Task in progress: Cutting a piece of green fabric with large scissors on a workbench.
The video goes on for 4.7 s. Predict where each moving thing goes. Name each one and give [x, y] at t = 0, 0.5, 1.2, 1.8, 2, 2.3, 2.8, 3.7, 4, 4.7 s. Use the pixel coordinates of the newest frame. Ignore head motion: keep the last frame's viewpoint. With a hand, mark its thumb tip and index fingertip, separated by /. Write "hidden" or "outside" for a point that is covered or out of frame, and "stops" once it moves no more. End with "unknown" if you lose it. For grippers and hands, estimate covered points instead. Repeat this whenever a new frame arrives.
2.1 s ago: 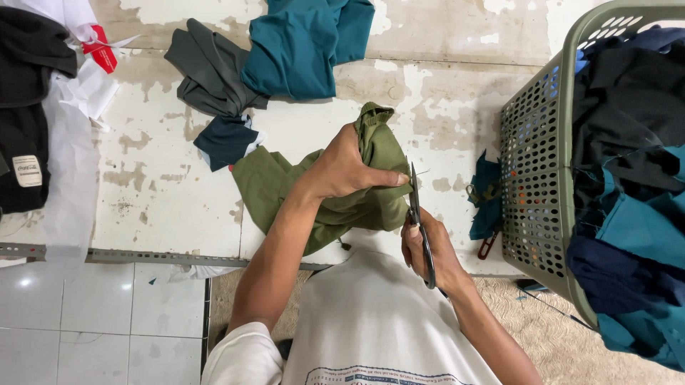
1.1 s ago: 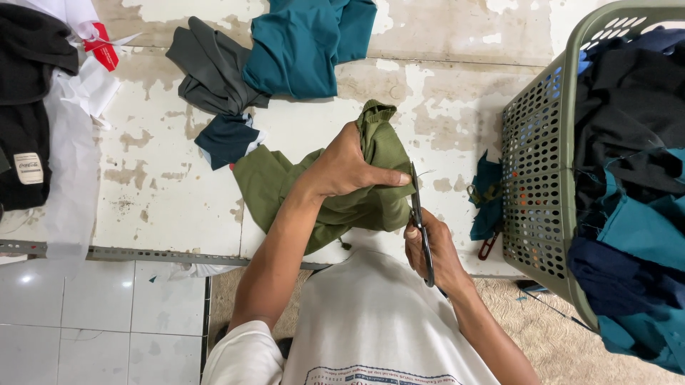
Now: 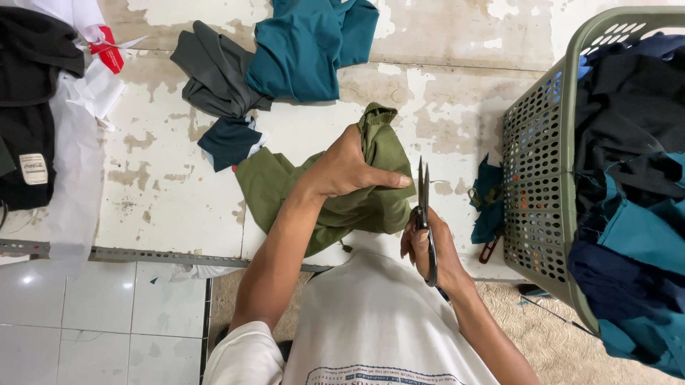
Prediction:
large black-handled scissors: [425, 219] [472, 188] [437, 214] [424, 219] [419, 218] [423, 213] [424, 223] [418, 233] stops
left hand: [394, 179]/[387, 159] [392, 178]/[385, 161] [389, 183]/[387, 156] [387, 191]/[402, 154] [388, 191]/[404, 154] [394, 192]/[409, 158] [393, 196]/[410, 156] [397, 193]/[411, 157] stops
right hand: [423, 229]/[405, 231] [421, 193]/[439, 194] [411, 216]/[411, 232] [416, 222]/[399, 231] [412, 220]/[397, 232] [412, 218]/[399, 223] [413, 227]/[408, 232] [409, 234]/[400, 249] [408, 233]/[402, 248] [404, 232]/[402, 247]

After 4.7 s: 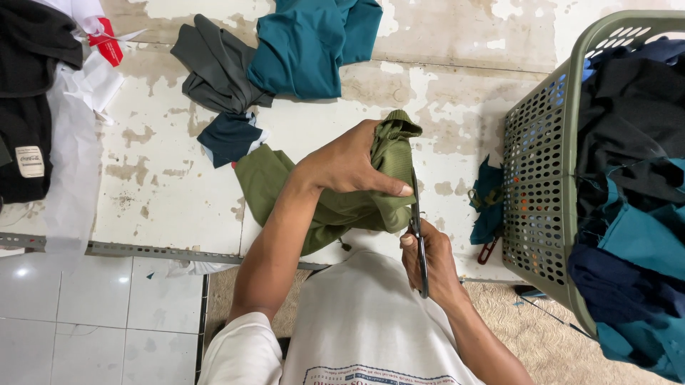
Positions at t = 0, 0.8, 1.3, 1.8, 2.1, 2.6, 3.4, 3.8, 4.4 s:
large black-handled scissors: [418, 230] [428, 223] [474, 183] [481, 193] [477, 192] [482, 184] [502, 183] [485, 182] [483, 177]
left hand: [402, 190]/[414, 155] [405, 189]/[415, 154] [402, 204]/[413, 165] [393, 156]/[371, 164] [403, 161]/[380, 170] [397, 156]/[385, 169] [390, 148]/[375, 165] [400, 153]/[373, 163] [394, 151]/[368, 164]
right hand: [405, 232]/[403, 247] [424, 229]/[407, 238] [418, 184]/[441, 193] [421, 195]/[447, 200] [417, 197]/[442, 202] [422, 182]/[445, 192] [450, 174]/[468, 188] [439, 176]/[462, 188] [423, 180]/[452, 183]

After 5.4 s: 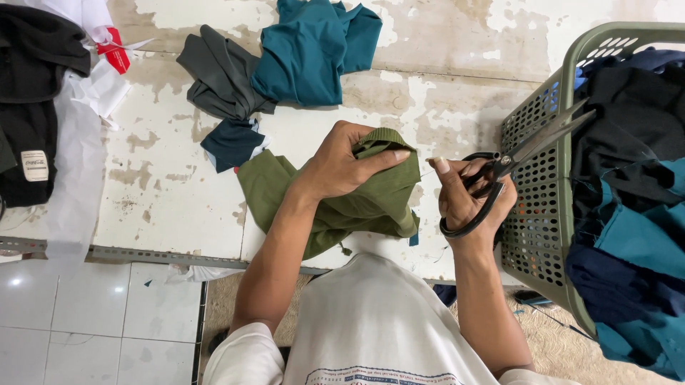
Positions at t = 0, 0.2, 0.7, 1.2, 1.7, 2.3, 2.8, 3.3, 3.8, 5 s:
large black-handled scissors: [501, 167] [501, 167] [474, 171] [474, 168] [443, 217] [472, 179] [512, 165] [494, 160] [452, 170] [457, 163]
left hand: [398, 156]/[381, 172] [396, 143]/[384, 164] [395, 137]/[387, 161] [408, 180]/[386, 160] [398, 175]/[377, 152] [399, 177]/[381, 160] [388, 170]/[365, 157] [386, 164]/[357, 154] [371, 154]/[342, 148] [408, 195]/[401, 163]
right hand: [442, 163]/[465, 174] [445, 161]/[467, 174] [415, 174]/[440, 178] [422, 164]/[441, 173] [430, 226]/[428, 229] [417, 178]/[446, 185] [455, 158]/[480, 172] [444, 162]/[462, 171] [407, 179]/[428, 181] [412, 164]/[432, 172]

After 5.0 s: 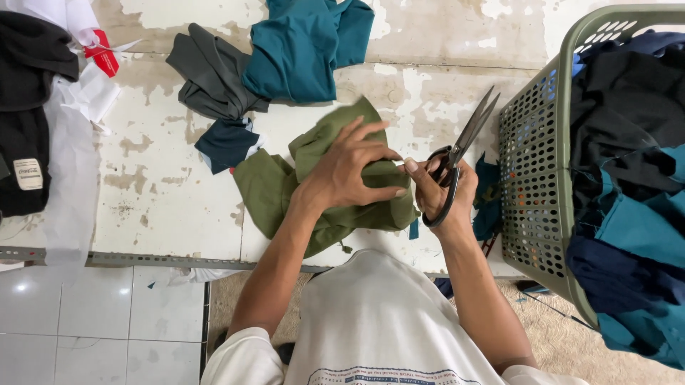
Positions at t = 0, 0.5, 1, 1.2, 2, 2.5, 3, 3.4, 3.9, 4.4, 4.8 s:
olive green fabric: [337, 198] [334, 205] [333, 201] [332, 201] [332, 202] [333, 203] [331, 213] [330, 210] [330, 210] [334, 203] [336, 204]
large black-handled scissors: [454, 159] [454, 180] [424, 224] [424, 223] [423, 223] [449, 197] [427, 189] [470, 170] [458, 166] [427, 193] [439, 193]
left hand: [405, 194]/[397, 161] [394, 179]/[397, 179] [392, 184]/[392, 184] [393, 184]/[392, 185] [393, 186]/[390, 189] [393, 186]/[394, 187] [381, 202]/[384, 200] [365, 189]/[367, 187] [376, 190]/[379, 186] [385, 150]/[375, 157] [376, 171]/[368, 180]
right hand: [408, 161]/[428, 168] [433, 185]/[430, 197] [415, 231]/[421, 238] [413, 232]/[421, 238] [412, 237]/[423, 240] [412, 206]/[423, 209] [393, 208]/[413, 200] [429, 184]/[450, 183] [414, 174]/[438, 176] [386, 207]/[407, 200] [399, 201]/[421, 199]

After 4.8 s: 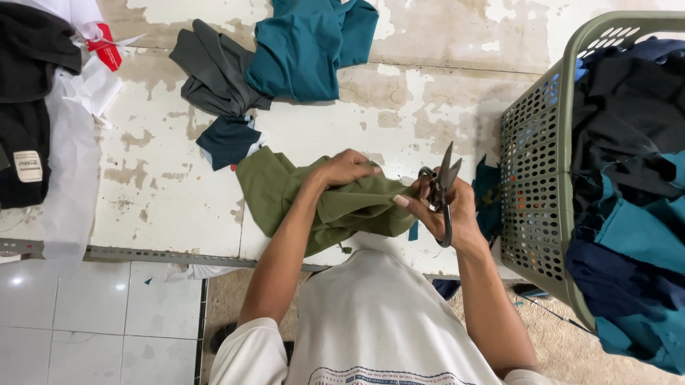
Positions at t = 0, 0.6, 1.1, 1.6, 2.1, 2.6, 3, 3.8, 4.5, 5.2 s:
olive green fabric: [337, 202] [346, 189] [346, 202] [348, 200] [348, 198] [349, 199] [348, 201] stops
large black-handled scissors: [441, 192] [462, 204] [469, 180] [455, 174] [457, 178] [472, 169] [477, 165] [482, 167] [482, 163] [486, 161]
left hand: [378, 171]/[369, 179] [369, 158]/[361, 120] [393, 187]/[379, 143] [378, 155]/[371, 140] [380, 151]/[372, 138] [376, 146]/[372, 134] [383, 146]/[379, 135] [394, 149]/[384, 146] [407, 193]/[384, 144] [408, 197]/[388, 150]
right hand: [400, 200]/[422, 199] [422, 210]/[442, 210] [410, 184]/[440, 187] [401, 190]/[432, 187] [400, 183]/[429, 184] [417, 162]/[440, 171] [423, 160]/[443, 172] [421, 159]/[444, 171] [421, 156]/[445, 168] [426, 152]/[451, 162]

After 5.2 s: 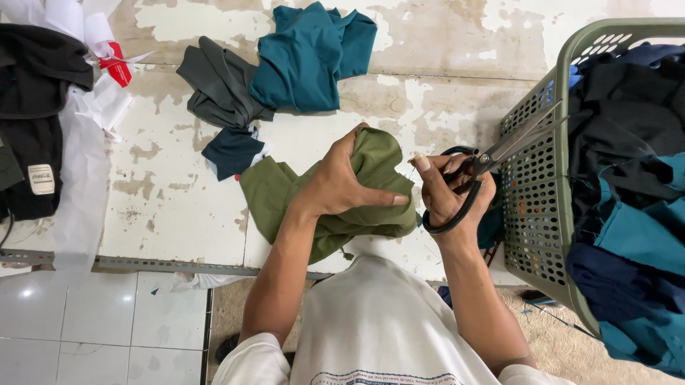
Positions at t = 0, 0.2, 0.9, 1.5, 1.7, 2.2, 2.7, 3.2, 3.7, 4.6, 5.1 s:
large black-handled scissors: [479, 166] [476, 165] [455, 182] [478, 174] [486, 170] [489, 163] [440, 226] [437, 227] [435, 226] [440, 225] [466, 193]
right hand: [421, 159]/[446, 168] [424, 158]/[442, 171] [400, 190]/[430, 193] [422, 170]/[447, 177] [432, 165]/[457, 174] [452, 157]/[470, 173] [427, 236]/[441, 242] [425, 237]/[438, 244] [423, 238]/[437, 245] [428, 235]/[433, 243] [429, 195]/[444, 197]

